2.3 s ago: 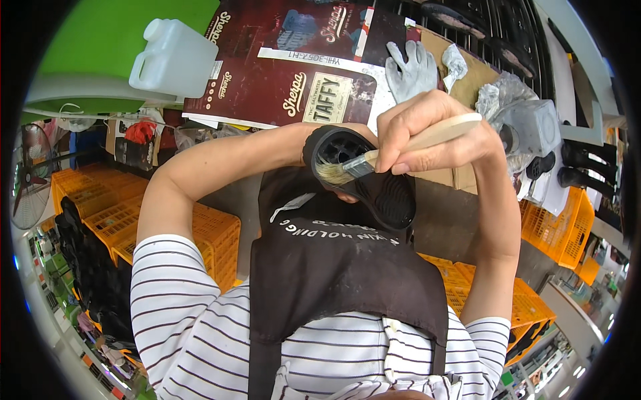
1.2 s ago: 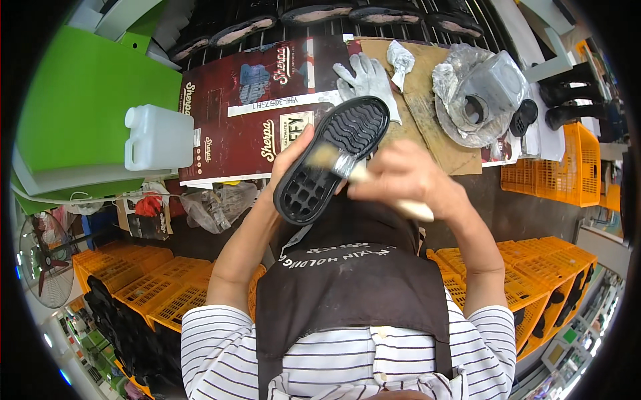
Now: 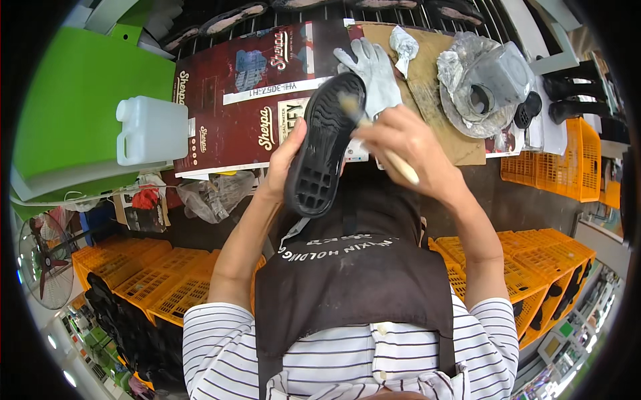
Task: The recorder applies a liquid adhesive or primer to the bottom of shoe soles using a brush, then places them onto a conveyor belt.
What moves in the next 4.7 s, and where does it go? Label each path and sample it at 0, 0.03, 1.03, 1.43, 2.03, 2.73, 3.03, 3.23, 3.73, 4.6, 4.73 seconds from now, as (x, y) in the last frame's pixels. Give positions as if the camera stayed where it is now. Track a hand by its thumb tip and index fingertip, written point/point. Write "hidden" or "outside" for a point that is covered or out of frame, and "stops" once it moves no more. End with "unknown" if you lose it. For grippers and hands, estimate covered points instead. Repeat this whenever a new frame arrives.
wooden-handled brush: (377, 140) (372, 155) (371, 173) (390, 137) (456, 129) (453, 133) (450, 137) (462, 136) (490, 159) (508, 101) (502, 93)
black shoe sole: (325, 145) (325, 143) (290, 110) (287, 97) (305, 86) (312, 83) (315, 90) (335, 111) outside hidden hidden
left hand: (294, 117)/(340, 133) (292, 117)/(338, 131) (277, 114)/(283, 73) (269, 124)/(289, 85) (272, 78)/(320, 73) (274, 71)/(328, 65) (278, 82)/(321, 76) (302, 109)/(343, 105) unknown
right hand: (370, 156)/(359, 145) (365, 163)/(356, 151) (355, 172)/(350, 171) (399, 103)/(386, 130) (477, 111)/(463, 120) (471, 117)/(458, 125) (467, 120)/(453, 128) (480, 124)/(467, 131) (506, 150)/(496, 156) (507, 97)/(505, 101) (501, 90)/(500, 95)

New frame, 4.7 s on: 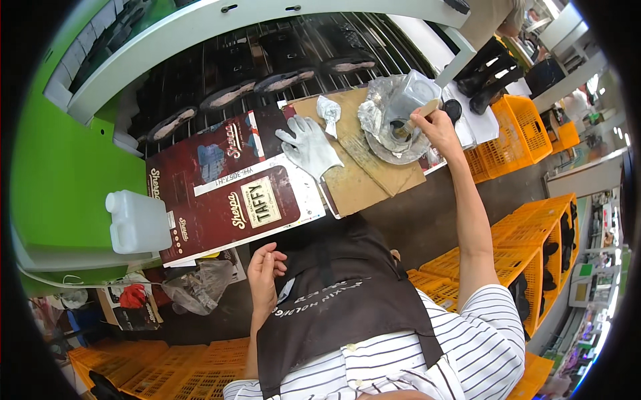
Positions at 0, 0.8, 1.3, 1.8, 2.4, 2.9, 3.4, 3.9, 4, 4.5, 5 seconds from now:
left hand: (268, 254)/(275, 245) (306, 222)/(309, 215) (220, 264)/(220, 257) (173, 345)/(171, 340) outside/(187, 399) outside (149, 394)/(152, 393) (119, 391)/(124, 392) (119, 391)/(124, 392) (108, 390)/(113, 392) (99, 390)/(103, 390)
right hand: (413, 115)/(415, 119) (383, 134)/(377, 129) (239, 217)/(232, 214) (153, 331)/(151, 331) (133, 363)/(133, 361) (134, 361)/(135, 359) (125, 357)/(126, 355) (93, 362)/(94, 362) (94, 365)/(95, 365) unknown

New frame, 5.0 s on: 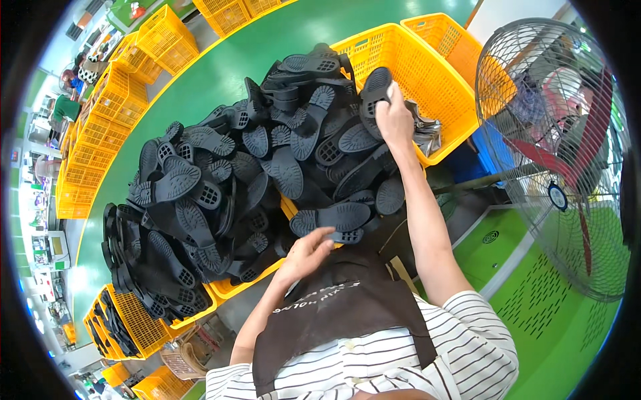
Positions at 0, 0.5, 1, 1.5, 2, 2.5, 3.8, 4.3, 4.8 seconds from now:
stack of black shoe soles: (376, 100) (279, 194) (300, 194) (283, 163) (299, 195) (299, 178) (288, 200) (283, 213) (284, 226)
black shoe sole: hidden hidden hidden (305, 48) (304, 62) (282, 57) hidden hidden hidden
black shoe sole: (254, 98) (254, 98) (254, 98) (254, 98) (254, 98) (254, 98) (239, 103) hidden hidden
left hand: (330, 243)/(332, 230) (282, 196)/(292, 186) (295, 194)/(304, 191) (260, 171)/(291, 151) (281, 197)/(311, 186) (277, 188)/(306, 170) (257, 216)/(289, 185) (267, 217)/(287, 194) (270, 229)/(290, 208)
right hand: (386, 101)/(397, 87) (321, 182)/(324, 184) (321, 72)/(320, 57) (327, 132)/(314, 115) (318, 65)/(314, 54) (311, 62)/(307, 55) (249, 121)/(238, 95) (285, 173)/(271, 161) (250, 129)/(242, 112)

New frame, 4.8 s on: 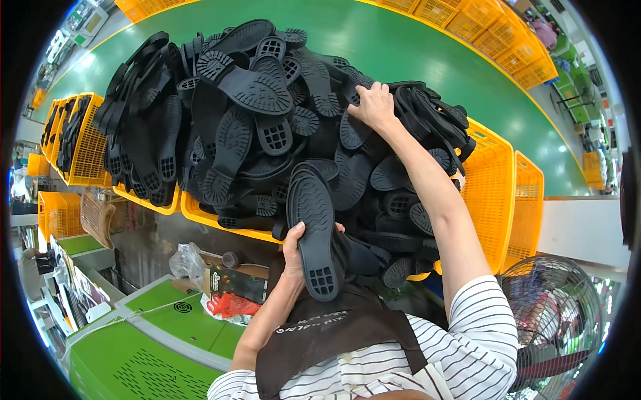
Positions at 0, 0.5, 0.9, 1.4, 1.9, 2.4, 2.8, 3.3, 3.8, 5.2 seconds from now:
stack of black shoe soles: (314, 230) (321, 231) (331, 226) (351, 235) (353, 234) (350, 226) (329, 216) (326, 237) (336, 243) (349, 222)
black shoe sole: (359, 85) (374, 80) (397, 161) (430, 219) (432, 223) (350, 226) (326, 218) (322, 239) (334, 245) (348, 224)
black shoe sole: hidden hidden hidden hidden hidden hidden (466, 126) (431, 114) (437, 116) (437, 173)
left hand: (301, 223)/(332, 219) (307, 223)/(337, 220) (316, 213)/(346, 215) (342, 218)/(364, 220) (345, 215)/(367, 219) (308, 206)/(358, 209) (312, 207)/(346, 200) (309, 229)/(343, 223) (322, 234)/(348, 224) (327, 215)/(347, 203)
right hand: (353, 109)/(361, 88) (377, 99)/(390, 80) (418, 219)/(420, 190) (411, 273)/(437, 256) (411, 277)/(438, 260) (361, 294)/(374, 259) (384, 247)/(388, 235) (443, 141)/(435, 112) (444, 143)/(442, 116) (413, 210)/(438, 168)

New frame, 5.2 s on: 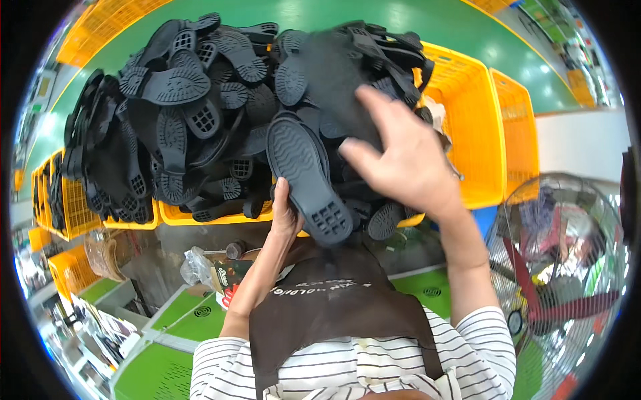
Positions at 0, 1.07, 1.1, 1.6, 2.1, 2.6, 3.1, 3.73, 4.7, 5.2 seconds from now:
stack of black shoe soles: (307, 180) (306, 198) (305, 196) (305, 206) (305, 213) (297, 224) (309, 227) (341, 232) hidden hidden
black shoe sole: (343, 90) (317, 207) (318, 205) hidden hidden hidden hidden hidden hidden hidden
black shoe sole: (422, 143) (422, 143) (422, 143) (422, 143) (422, 143) (422, 143) (423, 135) (325, 226) hidden hidden
black shoe sole: hidden hidden hidden hidden hidden hidden hidden (432, 174) (423, 154) hidden
left hand: (279, 179)/(303, 161) (280, 202)/(297, 192) (278, 200)/(295, 192) (254, 213)/(280, 197) (263, 211)/(294, 193) (259, 209)/(299, 184) (251, 215)/(296, 192) unknown
right hand: (353, 147)/(370, 92) (300, 246)/(329, 217) (301, 245)/(330, 217) (294, 284)/(293, 234) (319, 284)/(336, 235) (434, 110)/(441, 109) (434, 106)/(433, 99) (385, 284)/(358, 292) (468, 186)/(455, 154) (370, 328)/(368, 275)

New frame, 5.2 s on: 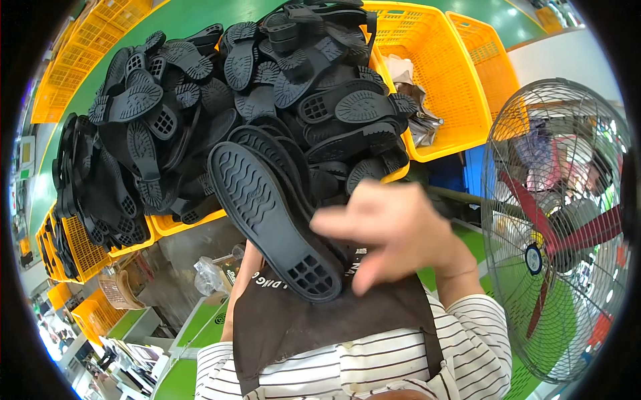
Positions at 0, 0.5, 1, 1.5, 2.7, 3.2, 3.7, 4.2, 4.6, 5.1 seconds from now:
stack of black shoe soles: hidden hidden hidden hidden (149, 301) (127, 317) (93, 326) (85, 335) (84, 344) (107, 368)
black shoe sole: (373, 106) (376, 101) (300, 196) hidden hidden hidden hidden hidden hidden hidden
right hand: (343, 284)/(332, 224) (404, 92)/(412, 103) (343, 252)/(332, 260) (322, 115)/(327, 88) (204, 378)/(172, 343) (145, 337)/(149, 334) (95, 325)/(100, 331) (84, 331)/(89, 338) (81, 340)/(86, 346) (98, 359)/(104, 366)

